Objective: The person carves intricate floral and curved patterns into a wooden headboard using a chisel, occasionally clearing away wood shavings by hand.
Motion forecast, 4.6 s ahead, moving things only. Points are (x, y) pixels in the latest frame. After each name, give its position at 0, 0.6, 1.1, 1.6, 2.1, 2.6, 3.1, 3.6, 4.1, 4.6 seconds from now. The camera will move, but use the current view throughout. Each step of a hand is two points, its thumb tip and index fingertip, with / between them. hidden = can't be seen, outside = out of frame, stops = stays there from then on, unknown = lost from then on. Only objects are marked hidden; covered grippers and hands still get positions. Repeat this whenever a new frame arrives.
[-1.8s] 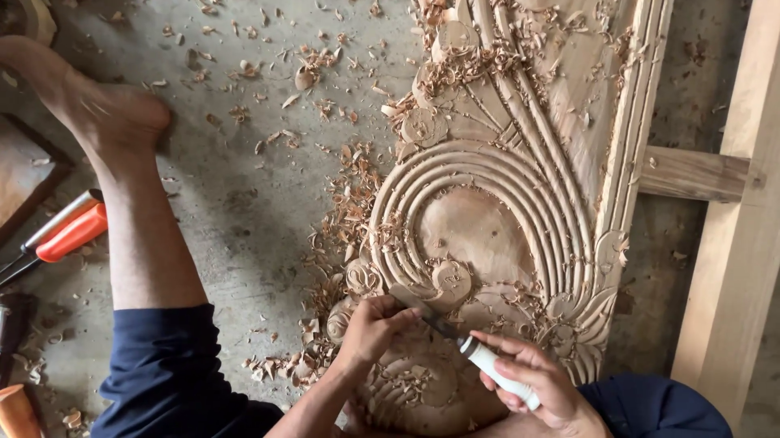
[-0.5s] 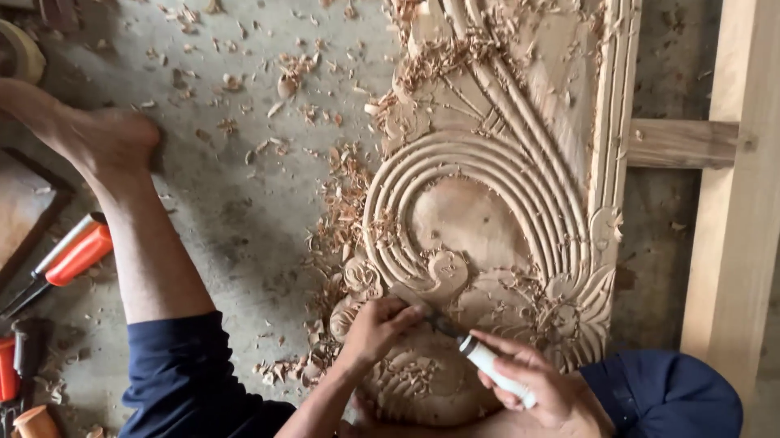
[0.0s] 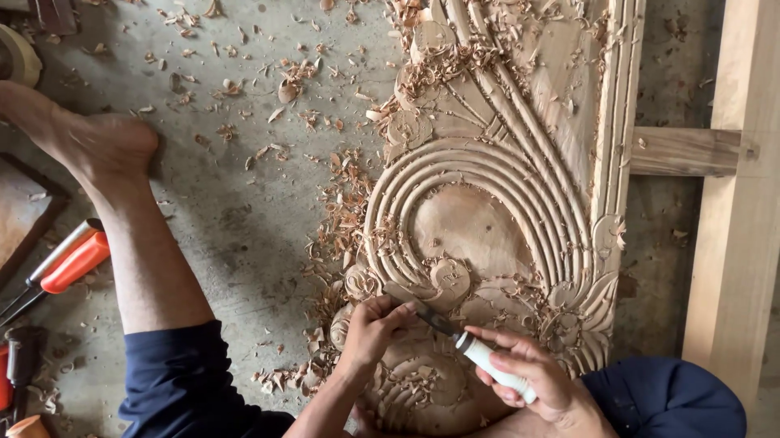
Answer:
white-handled flat chisel: (459, 338) (431, 334) (462, 343) (438, 332) (456, 336) (461, 337) (438, 331) (417, 330) (399, 328) (451, 330)
left hand: (405, 310)/(415, 312) (389, 289)/(400, 299) (411, 309)/(417, 315) (400, 295)/(411, 296) (408, 304)/(413, 309) (409, 306)/(414, 310) (397, 293)/(404, 295) (386, 282)/(396, 286) (359, 273)/(374, 284) (403, 294)/(407, 298)
right hand: (496, 359)/(473, 331) (463, 365)/(445, 328) (497, 365)/(474, 336) (470, 367)/(454, 333) (490, 360)/(468, 331) (493, 358)/(470, 330) (465, 361)/(450, 328) (438, 365)/(428, 328) (422, 366)/(407, 321) (481, 354)/(459, 324)

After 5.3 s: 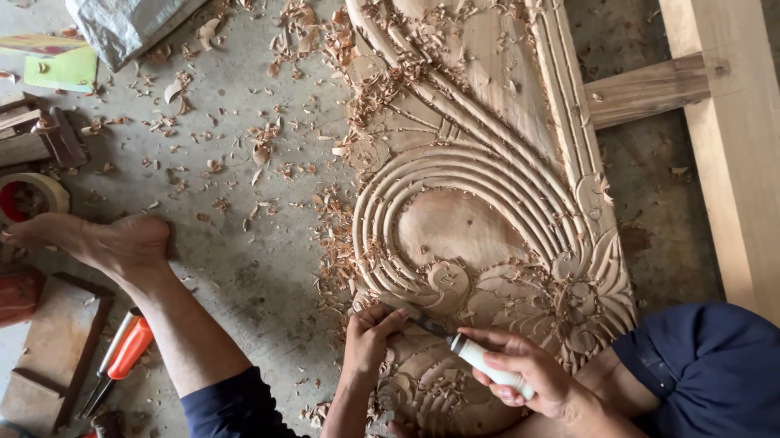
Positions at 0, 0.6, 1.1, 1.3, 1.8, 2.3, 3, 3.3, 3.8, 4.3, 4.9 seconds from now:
white-handled flat chisel: (453, 341) (452, 338) (438, 343) (431, 345) (400, 324) (466, 358) (436, 349) (420, 346) (450, 354) (446, 352) (428, 347)
left hand: (400, 313)/(405, 318) (402, 311)/(409, 317) (392, 308)/(400, 313) (387, 307)/(396, 309) (354, 292)/(369, 303) (414, 329)/(416, 339) (391, 309)/(400, 317) (377, 300)/(388, 312) (402, 320)/(407, 332) (402, 318)/(406, 328) (386, 304)/(395, 316)
right hand: (488, 361)/(463, 334) (489, 359)/(464, 332) (470, 370)/(451, 338) (459, 373)/(443, 340) (425, 364)/(409, 327) (494, 391)/(477, 348) (460, 380)/(448, 342) (440, 378)/(432, 340) (475, 389)/(460, 352) (473, 389)/(457, 350) (450, 382)/(440, 344)

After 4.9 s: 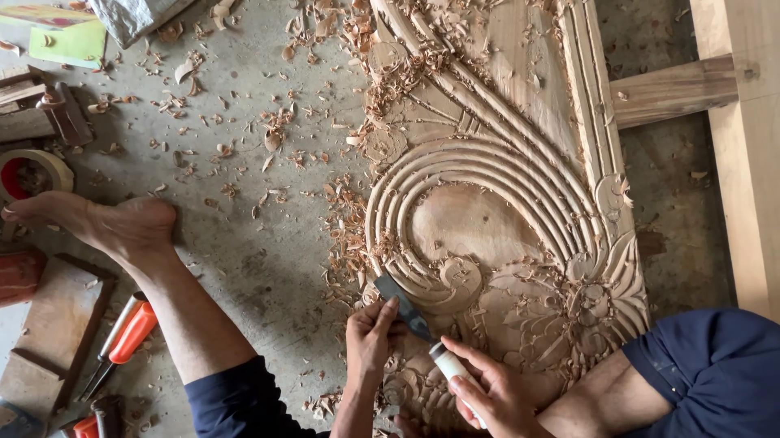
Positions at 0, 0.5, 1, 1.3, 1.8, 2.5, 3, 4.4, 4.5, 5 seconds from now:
white-handled flat chisel: (434, 347) (418, 337) (436, 343) (451, 340) (429, 340) (450, 347) (457, 346) (452, 344) (445, 342) (412, 330)
left hand: (393, 301)/(402, 314) (375, 296)/(393, 302) (402, 314)/(407, 325) (410, 314)/(413, 323) (392, 302)/(402, 308) (406, 320)/(413, 330) (407, 320)/(412, 330) (404, 312)/(408, 323) (400, 308)/(406, 318) (372, 290)/(385, 293)
right hand: (455, 383)/(447, 344) (435, 370)/(432, 331) (462, 378)/(450, 341) (483, 370)/(466, 336) (453, 374)/(443, 338) (478, 382)/(466, 343) (486, 373)/(468, 339) (478, 372)/(462, 336) (472, 372)/(458, 337) (432, 366)/(425, 327)

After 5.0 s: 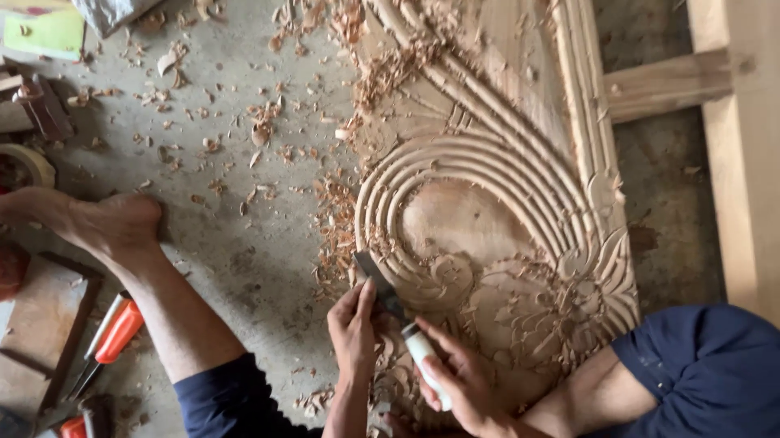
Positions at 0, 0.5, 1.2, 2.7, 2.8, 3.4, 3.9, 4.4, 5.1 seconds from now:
white-handled flat chisel: (407, 326) (434, 334) (421, 336) (409, 323) (406, 325) (423, 329) (425, 323) (408, 323) (436, 338)
left hand: (367, 286)/(379, 289) (396, 301)/(399, 304) (387, 295)/(390, 302) (377, 280)/(385, 287) (374, 278)/(383, 284) (387, 295)/(390, 297) (385, 285)/(390, 290) (380, 275)/(386, 281) (393, 301)/(391, 308)
right hand: (427, 363)/(420, 323) (466, 364)/(447, 331) (448, 367)/(433, 332) (432, 358)/(421, 320) (427, 362)/(416, 321) (450, 361)/(433, 324) (453, 356)/(435, 320) (430, 357)/(420, 316) (459, 371)/(448, 330)

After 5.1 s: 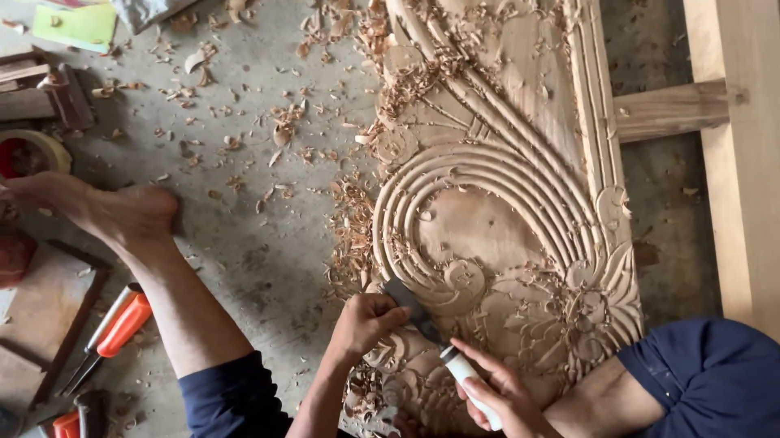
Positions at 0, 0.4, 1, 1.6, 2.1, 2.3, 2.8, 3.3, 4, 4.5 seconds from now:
white-handled flat chisel: (444, 349) (432, 339) (412, 324) (394, 313) (430, 340) (431, 344) (418, 332) (409, 332) (408, 340) (439, 338)
left hand: (403, 311)/(401, 319) (396, 294)/(399, 304) (382, 278)/(393, 285) (370, 273)/(379, 282) (398, 301)/(401, 312) (399, 302)/(402, 312) (391, 288)/(397, 295) (384, 285)/(391, 291) (378, 298)/(381, 309) (400, 301)/(402, 308)
right hand: (466, 383)/(454, 343) (448, 374)/(442, 333) (424, 360)/(424, 319) (402, 355)/(406, 317) (447, 380)/(441, 336) (448, 383)/(442, 340) (430, 370)/(431, 328) (414, 371)/(419, 330) (423, 381)/(418, 339) (464, 372)/(450, 334)

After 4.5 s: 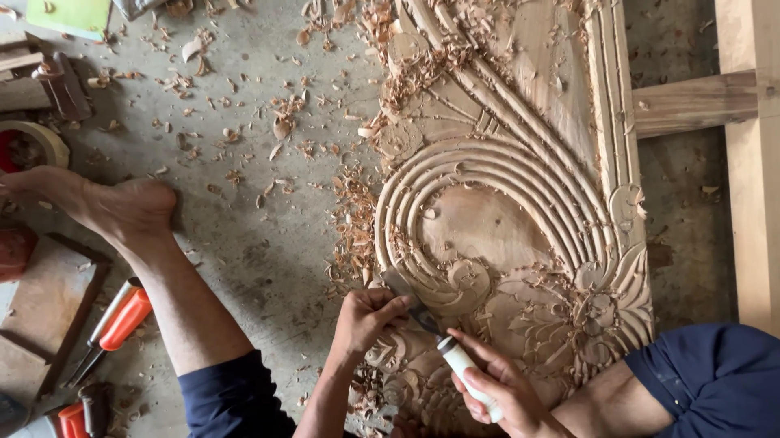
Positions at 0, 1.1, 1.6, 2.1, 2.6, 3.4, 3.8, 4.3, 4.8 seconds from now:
white-handled flat chisel: (442, 339) (428, 343) (423, 335) (420, 325) (482, 312) (451, 349) (452, 348) (438, 341) (430, 354)
left hand: (402, 301)/(404, 308) (397, 296)/(398, 306) (395, 287)/(397, 298) (389, 275)/(398, 281) (375, 253)/(371, 229) (417, 314)/(418, 322) (418, 312)/(419, 319) (402, 301)/(415, 303) (406, 317)/(422, 321)
right hand: (468, 375)/(454, 335) (448, 382)/(438, 338) (443, 379)/(435, 332) (434, 367)/(435, 321) (490, 361)/(483, 316) (476, 384)/(458, 345) (482, 381)/(460, 343) (458, 393)/(452, 338) (441, 414)/(438, 351)

